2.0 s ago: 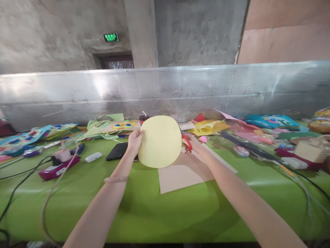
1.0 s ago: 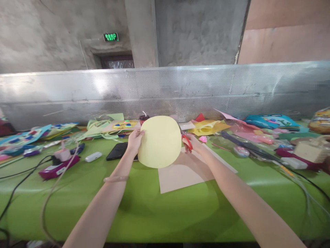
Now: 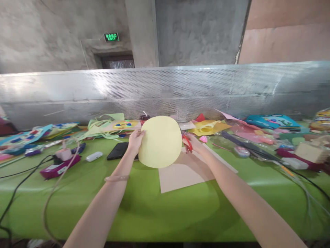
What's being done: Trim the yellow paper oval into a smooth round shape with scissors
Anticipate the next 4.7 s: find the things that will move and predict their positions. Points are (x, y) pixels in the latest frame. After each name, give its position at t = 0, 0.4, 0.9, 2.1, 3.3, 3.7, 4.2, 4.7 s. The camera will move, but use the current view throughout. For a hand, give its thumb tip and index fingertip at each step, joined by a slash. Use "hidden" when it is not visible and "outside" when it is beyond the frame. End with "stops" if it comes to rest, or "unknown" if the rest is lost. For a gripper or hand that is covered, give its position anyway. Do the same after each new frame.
yellow paper oval: (160, 142) (160, 143) (160, 143) (160, 145) (161, 147) stops
right hand: (182, 141)/(183, 144) (181, 141)/(182, 143) (184, 141)/(187, 142) (183, 142)/(185, 143) (186, 143)/(188, 143) (186, 143)/(187, 142) (189, 142)/(192, 143) (188, 143)/(191, 144)

